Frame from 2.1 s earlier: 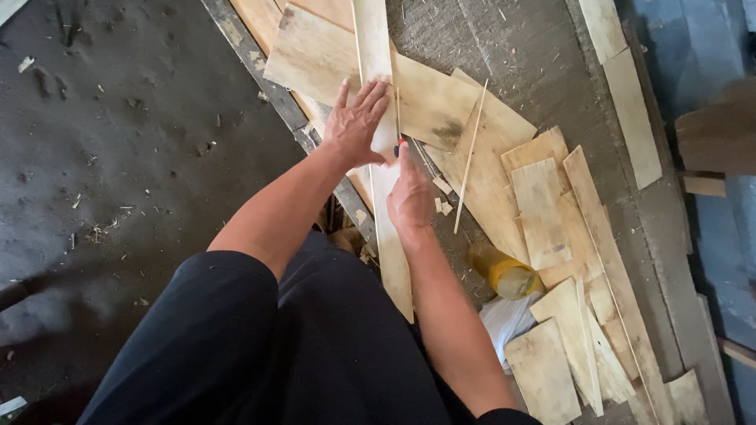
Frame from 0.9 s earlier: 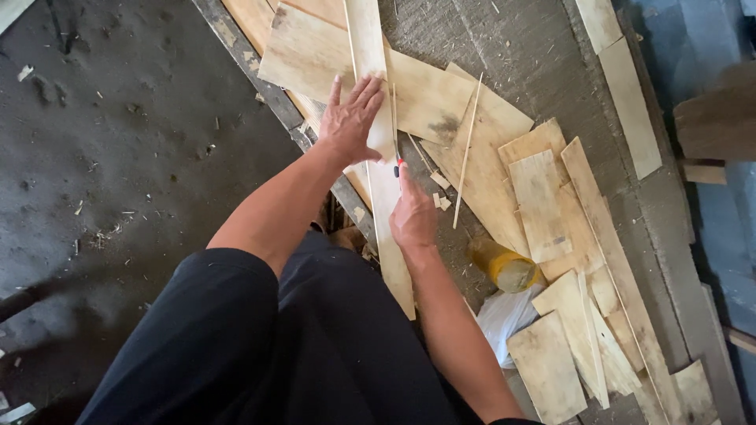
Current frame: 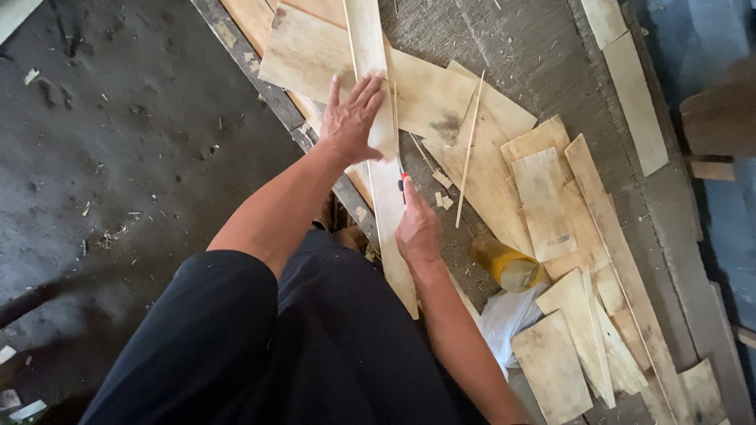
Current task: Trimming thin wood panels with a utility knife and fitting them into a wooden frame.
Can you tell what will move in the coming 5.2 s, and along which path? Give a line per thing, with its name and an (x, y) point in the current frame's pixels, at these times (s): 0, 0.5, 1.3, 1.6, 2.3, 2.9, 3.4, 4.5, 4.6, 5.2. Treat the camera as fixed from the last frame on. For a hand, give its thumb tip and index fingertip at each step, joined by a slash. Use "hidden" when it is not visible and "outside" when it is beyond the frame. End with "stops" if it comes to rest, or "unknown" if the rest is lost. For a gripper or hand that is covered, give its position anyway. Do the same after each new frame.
red utility knife: (403, 182) (404, 188) (405, 207) (407, 215) (410, 238) (414, 263) (417, 284) (393, 126) (393, 126) (395, 168)
right hand: (409, 207)/(411, 176) (412, 214)/(410, 185) (413, 233)/(414, 201) (414, 244)/(414, 212) (418, 264)/(416, 235) (421, 291)/(420, 263) (424, 309)/(422, 286) (401, 152)/(401, 121) (400, 152)/(400, 121) (403, 198)/(402, 163)

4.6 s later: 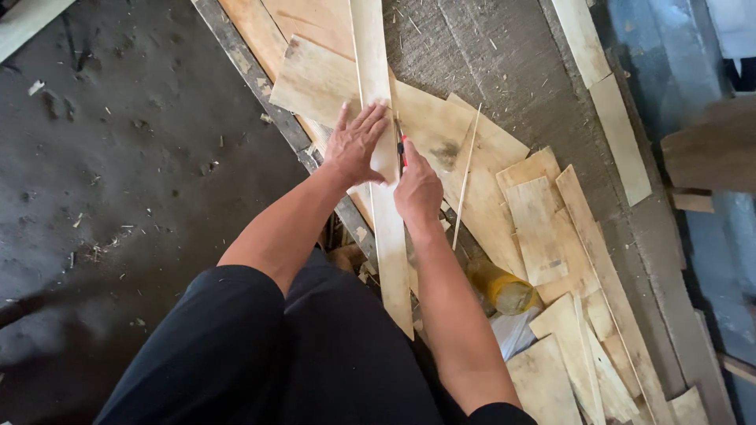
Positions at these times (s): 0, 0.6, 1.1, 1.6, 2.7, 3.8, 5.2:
red utility knife: (402, 144) (404, 185) (411, 217) (414, 239) (425, 286) (442, 341) (459, 305)
left hand: (383, 188)/(385, 116) (383, 187)/(385, 116) (383, 186)/(386, 117) (385, 189)/(387, 116) (385, 186)/(390, 117) (385, 186)/(392, 115) (367, 198)/(365, 189)
right hand: (408, 169)/(409, 140) (409, 213)/(409, 179) (411, 239)/(411, 210) (415, 264)/(414, 236) (419, 312)/(418, 287) (442, 368)/(439, 336) (394, 225)/(397, 224)

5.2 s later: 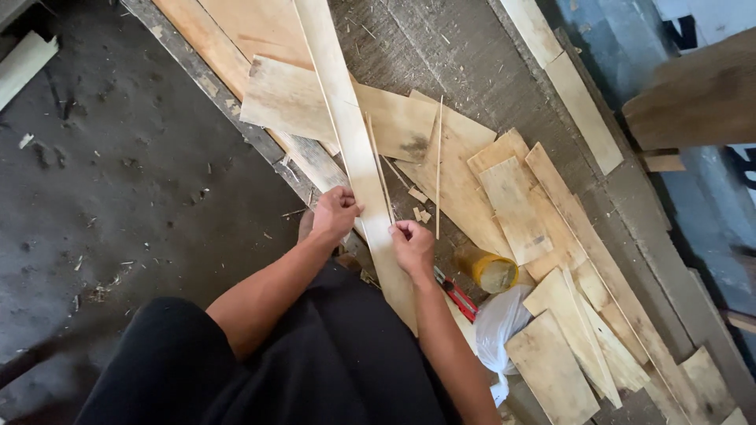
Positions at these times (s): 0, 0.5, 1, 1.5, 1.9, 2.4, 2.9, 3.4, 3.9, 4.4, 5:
long thin wood strip: (358, 148) (352, 150) (350, 141) (346, 132) (349, 133) (346, 128) (342, 109) (293, 96) (301, 89) (359, 74) outside
long wood sliver: (439, 166) (439, 166) (442, 161) (399, 115) (386, 123) (402, 185) (406, 219) (366, 203) stops
thin wood sliver: (383, 183) (467, 176) (447, 162) (402, 122) (390, 130) (405, 188) (406, 222) (368, 208) stops
short wood sliver: (374, 148) (374, 148) (374, 148) (374, 148) (378, 136) (399, 185) (391, 185) (377, 185) (377, 185) (377, 185) hidden
left hand: (363, 205)/(359, 197) (356, 197)/(352, 188) (354, 194)/(352, 185) (355, 193)/(353, 184) (360, 195)/(357, 186) (345, 156)/(340, 147) (330, 111)/(324, 102) (296, 124)/(292, 116) (302, 114)/(294, 102) (351, 115)/(347, 100) (378, 73)/(386, 65)
right hand: (392, 227)/(394, 226) (431, 222)/(425, 223) (441, 201)/(446, 198) (394, 169)/(404, 165) (388, 165)/(396, 165) (415, 212)/(422, 210) (420, 209)/(416, 205) (415, 201)/(419, 178) (411, 201)/(398, 193) (421, 232)/(414, 231) (362, 172)/(368, 137)

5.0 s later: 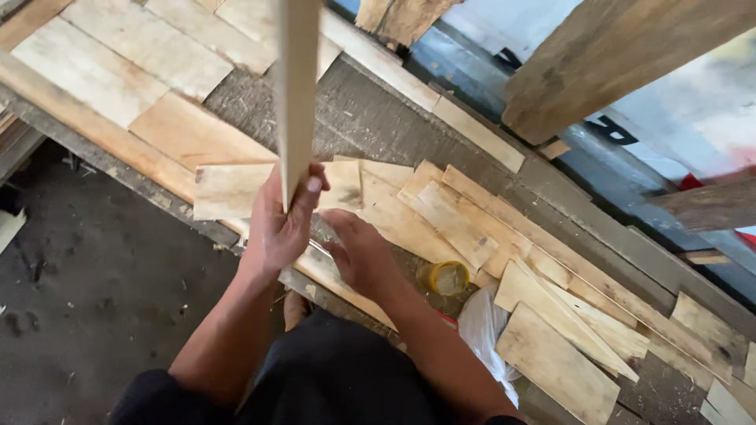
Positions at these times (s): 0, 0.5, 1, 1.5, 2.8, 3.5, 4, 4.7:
long thin wood strip: (298, 71) (610, 222) (632, 300) (641, 303) (700, 293) (675, 264) (643, 272) (676, 265)
left hand: (317, 179)/(322, 171) (368, 239)/(379, 203) (475, 275)/(481, 221) (513, 258)/(531, 222) (609, 217)/(628, 190) (561, 203)/(560, 197) (558, 193)/(566, 187) (554, 203)/(573, 191)
right hand: (329, 247)/(325, 220) (438, 259)/(472, 228) (561, 283)/(555, 275) (600, 298)/(590, 291) (666, 277)/(674, 282) (645, 265)/(650, 265) (639, 268)/(640, 270) (644, 263)/(656, 290)

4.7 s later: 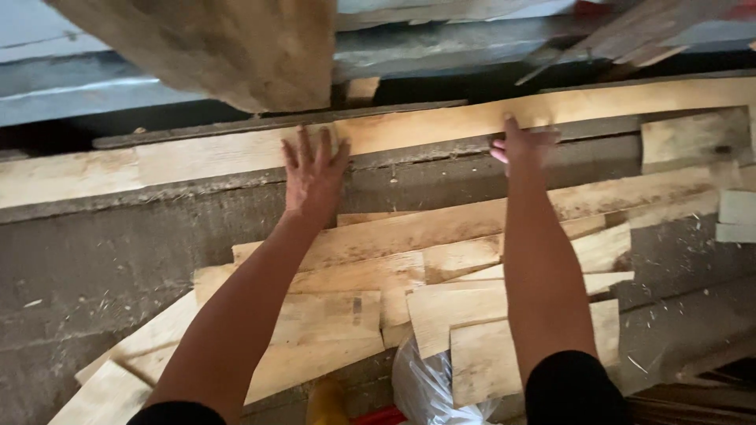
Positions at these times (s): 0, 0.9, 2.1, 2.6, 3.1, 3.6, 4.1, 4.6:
long thin wood strip: (537, 111) (555, 107) (572, 105) (571, 105) (568, 106) (572, 105) (567, 109) (553, 112)
right hand: (511, 115)/(547, 130) (523, 114)/(558, 118) (534, 111)/(558, 111) (532, 115)/(555, 113) (533, 120)/(549, 113) (534, 120)/(549, 112) (535, 120)/(564, 117) (534, 122)/(567, 121)

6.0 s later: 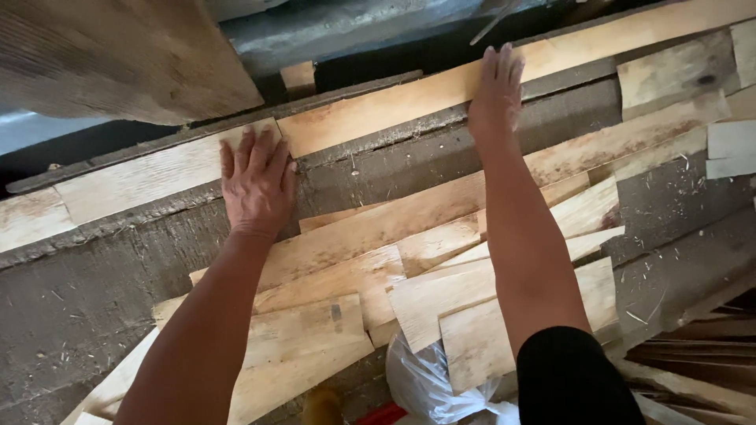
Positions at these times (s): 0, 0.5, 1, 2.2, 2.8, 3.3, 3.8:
long thin wood strip: (514, 65) (516, 65) (517, 63) (477, 82) (501, 65) (502, 68) (508, 64)
right hand: (483, 98)/(492, 45) (486, 88)/(492, 46) (488, 90)/(497, 48) (321, 151)/(315, 113) (454, 71)/(490, 47) (449, 74)/(484, 52) (459, 71)/(493, 48)

